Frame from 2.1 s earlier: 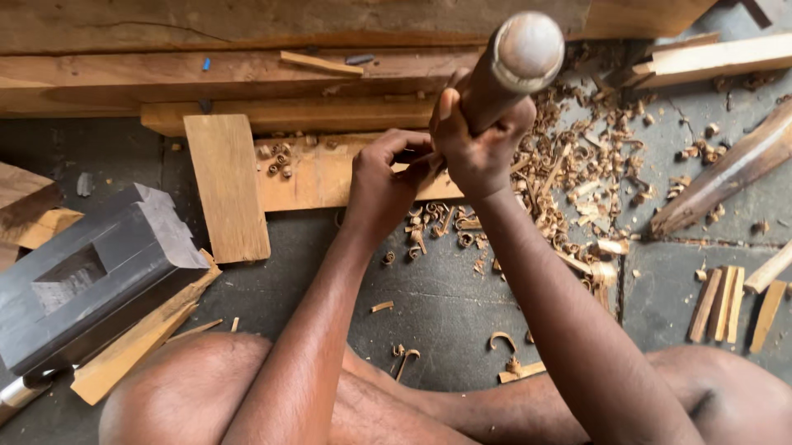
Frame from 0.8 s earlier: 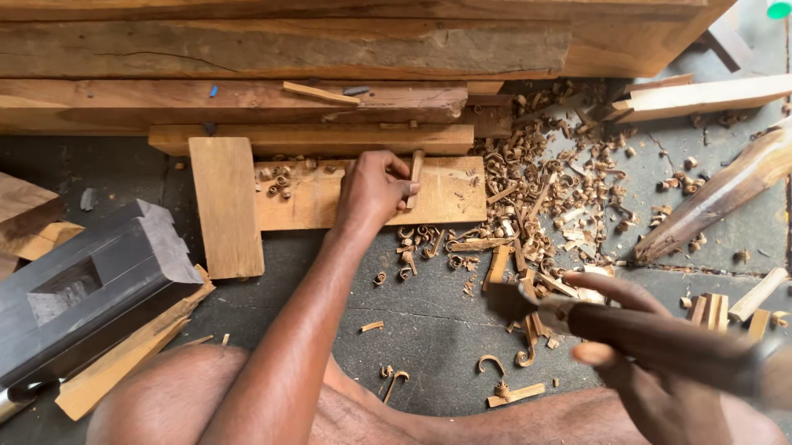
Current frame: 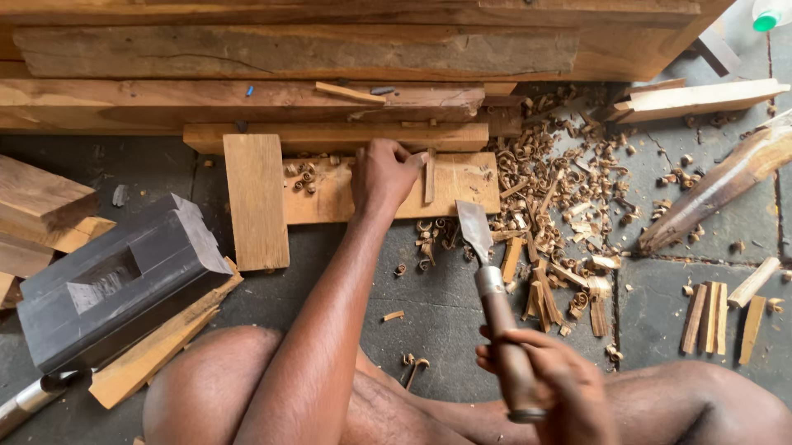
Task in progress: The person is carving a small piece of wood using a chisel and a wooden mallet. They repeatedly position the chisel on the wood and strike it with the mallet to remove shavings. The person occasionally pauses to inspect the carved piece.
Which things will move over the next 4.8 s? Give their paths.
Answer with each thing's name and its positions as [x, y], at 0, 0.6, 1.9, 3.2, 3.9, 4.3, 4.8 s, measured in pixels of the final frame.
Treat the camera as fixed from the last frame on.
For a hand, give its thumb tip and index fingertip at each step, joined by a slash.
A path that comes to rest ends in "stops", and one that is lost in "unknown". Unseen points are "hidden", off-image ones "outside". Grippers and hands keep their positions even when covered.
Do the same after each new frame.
wide chisel with wooden handle: [491, 287] [458, 287] [450, 286] [454, 290] [445, 227] [497, 246] [462, 287]
left hand: [424, 159]/[409, 171] [429, 167]/[420, 168] [453, 252]/[403, 157] [439, 173]/[413, 182] [445, 163]/[391, 155] [425, 172]/[412, 150] [410, 178]/[410, 176]
right hand: [517, 340]/[497, 328] [459, 355]/[484, 309] [444, 330]/[468, 287] [451, 335]/[471, 286] [436, 274]/[461, 228] [482, 288]/[517, 247] [454, 330]/[477, 278]

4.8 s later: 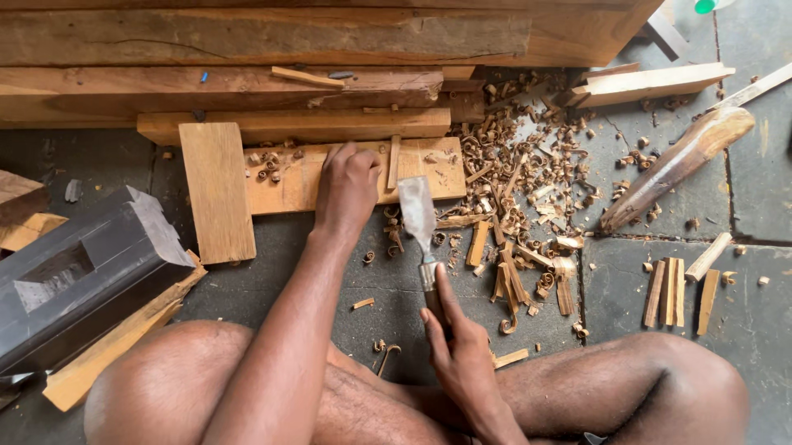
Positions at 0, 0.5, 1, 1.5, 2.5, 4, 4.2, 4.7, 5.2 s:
wide chisel with wooden handle: [429, 273] [418, 271] [424, 270] [429, 273] [434, 249] [427, 219] [469, 247] [428, 270] [424, 256]
small thin wooden peg being carved: [394, 162] [391, 157] [399, 156] [396, 156] [396, 156] [396, 156] [396, 156] [404, 157] [405, 146]
left hand: [376, 166]/[376, 164] [403, 191]/[384, 181] [402, 158]/[391, 169] [425, 221]/[360, 150] [378, 145]/[369, 146] [408, 158]/[356, 135] [392, 179]/[364, 170] [407, 168]/[384, 154] [416, 190]/[359, 146]
right hand: [423, 316]/[444, 264] [414, 313]/[432, 265] [422, 313]/[441, 266] [425, 314]/[443, 265] [428, 290]/[448, 242] [420, 246]/[445, 204] [459, 277]/[487, 236] [427, 311]/[441, 263] [423, 295]/[439, 248]

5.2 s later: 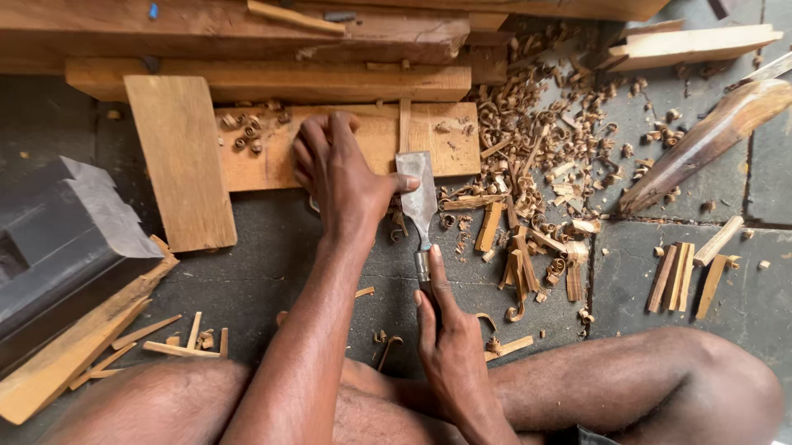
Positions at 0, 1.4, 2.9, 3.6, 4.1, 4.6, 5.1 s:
wide chisel with wooden handle: [424, 258] [450, 261] [406, 207] [439, 269] [430, 261] [426, 249] [416, 205]
small thin wooden peg being carved: [405, 129] [394, 144] hidden [399, 135] stops
left hand: [416, 181]/[350, 126] [396, 148]/[383, 149] [403, 142]/[355, 114] [379, 171]/[396, 140] [421, 183]/[341, 118] [411, 167]/[338, 126] [414, 120]/[319, 97]
right hand: [423, 302]/[441, 249] [441, 295]/[465, 246] [398, 233]/[423, 183] [434, 313]/[452, 256] [426, 294]/[444, 241] [425, 287]/[440, 235] [409, 233]/[431, 176]

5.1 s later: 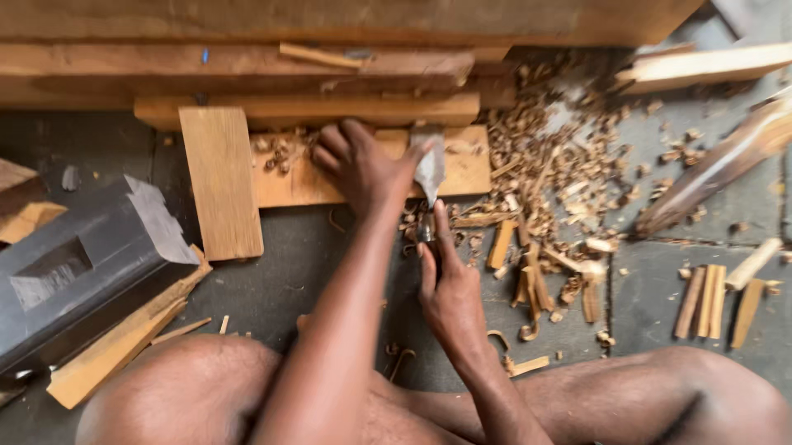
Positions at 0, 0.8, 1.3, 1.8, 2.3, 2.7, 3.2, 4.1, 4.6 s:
wide chisel with wooden handle: [431, 222] [460, 280] [455, 283] [461, 283] [456, 280] [452, 284] [446, 286] [435, 291] [433, 283]
left hand: [431, 144]/[346, 122] [429, 176]/[404, 142] [412, 169]/[407, 162] [411, 172]/[403, 152] [423, 173]/[405, 153] [407, 172]/[400, 169] [413, 170]/[403, 158] [414, 171]/[399, 156] [437, 230]/[363, 137]
right hand: [422, 248]/[445, 195] [454, 319]/[473, 270] [448, 321]/[466, 268] [454, 321]/[473, 269] [448, 320]/[467, 266] [446, 324]/[464, 268] [441, 326]/[458, 271] [433, 326]/[450, 277] [426, 312]/[446, 264]

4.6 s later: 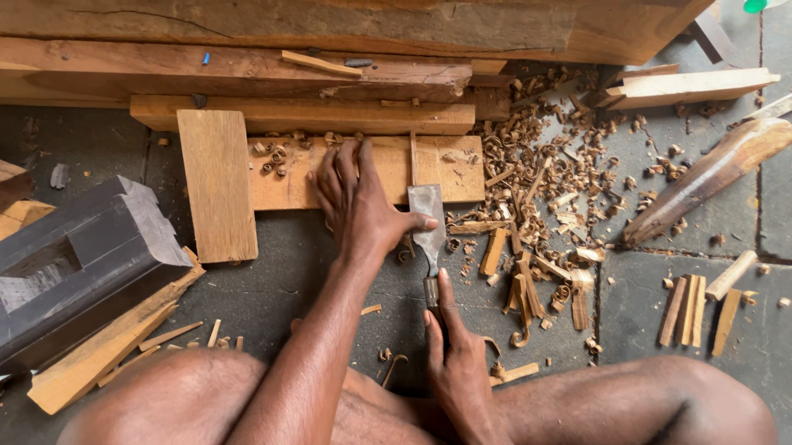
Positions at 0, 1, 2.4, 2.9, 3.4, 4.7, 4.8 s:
wide chisel with wooden handle: [433, 286] [468, 242] [435, 272] [467, 239] [439, 285] [415, 223] [441, 228]
left hand: [436, 231]/[361, 138] [365, 191]/[401, 158] [433, 209]/[356, 138] [404, 190]/[352, 148] [420, 163]/[399, 153] [413, 153]/[365, 131] [398, 162]/[381, 130]
right hand: [426, 315]/[446, 267] [456, 277]/[486, 231] [430, 292]/[452, 247] [454, 264]/[473, 222] [435, 314]/[452, 260] [411, 242]/[429, 198] [432, 250]/[453, 207]

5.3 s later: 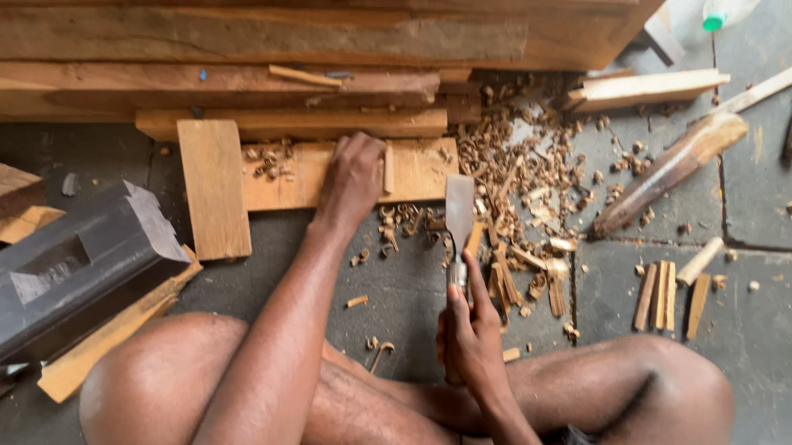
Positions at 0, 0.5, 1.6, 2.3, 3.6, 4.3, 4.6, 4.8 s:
wide chisel with wooden handle: [458, 269] [451, 273] [420, 277] [414, 254] [467, 267] [419, 275] [416, 277] [435, 280]
left hand: [377, 159]/[383, 148] [368, 202]/[360, 200] [397, 166]/[389, 172] [412, 193]/[354, 157] [391, 172]/[384, 174] [402, 171]/[384, 174] stops
right hand: [452, 291]/[467, 254] [445, 294]/[462, 254] [415, 295]/[425, 255] [409, 271]/[423, 233] [458, 288]/[479, 248] [415, 295]/[429, 252] [413, 298]/[426, 257] [428, 298]/[443, 260]

